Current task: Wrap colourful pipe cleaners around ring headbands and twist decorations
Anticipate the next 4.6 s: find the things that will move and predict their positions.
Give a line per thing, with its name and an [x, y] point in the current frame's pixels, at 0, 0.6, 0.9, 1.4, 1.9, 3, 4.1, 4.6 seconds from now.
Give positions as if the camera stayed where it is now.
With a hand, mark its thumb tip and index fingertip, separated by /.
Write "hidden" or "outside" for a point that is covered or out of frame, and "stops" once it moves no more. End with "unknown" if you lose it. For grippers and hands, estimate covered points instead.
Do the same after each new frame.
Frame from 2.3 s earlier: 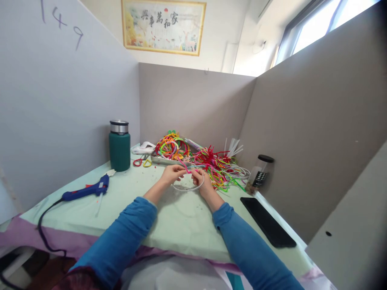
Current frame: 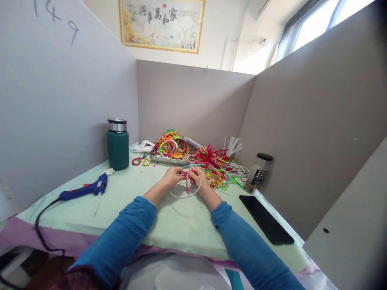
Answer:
pink pipe cleaner: [187, 180] [188, 177] [186, 174] [183, 173] [184, 175] [186, 170] stops

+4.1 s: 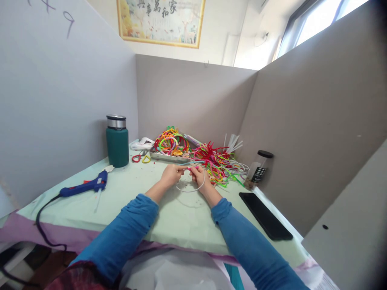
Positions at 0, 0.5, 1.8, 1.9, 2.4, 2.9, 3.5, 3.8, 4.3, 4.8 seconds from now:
pink pipe cleaner: [187, 168] [187, 168] [185, 172] [185, 173] [187, 175] [187, 176] [188, 175] [188, 171] [184, 168] [184, 168]
left hand: [183, 171]/[187, 168] [183, 171]/[188, 167] [186, 169]/[186, 170] [186, 169]/[186, 171] [189, 170]/[185, 176] [188, 178]/[186, 176] [190, 177]/[186, 176] [189, 172]/[187, 176] [189, 168]/[187, 175] [188, 166]/[189, 174]

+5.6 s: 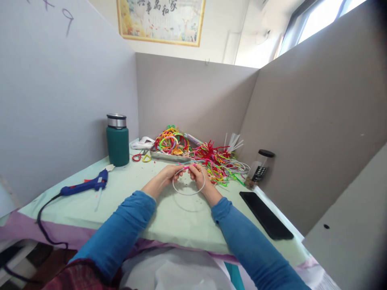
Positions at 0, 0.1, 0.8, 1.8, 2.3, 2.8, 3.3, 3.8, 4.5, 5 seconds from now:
left hand: [186, 165]/[184, 171] [186, 164]/[183, 170] [185, 169]/[187, 167] [190, 168]/[187, 170] [189, 169]/[186, 174] [189, 174]/[186, 173] [187, 173]/[184, 172] [187, 170]/[186, 173] [187, 167]/[186, 174] unknown

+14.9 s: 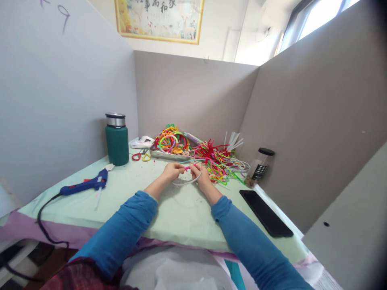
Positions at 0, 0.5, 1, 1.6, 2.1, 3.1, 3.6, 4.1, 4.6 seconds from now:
white ring headband: [187, 176] [188, 178] [188, 177] [189, 177] [190, 179] [192, 178] [192, 175] [199, 175] [193, 180]

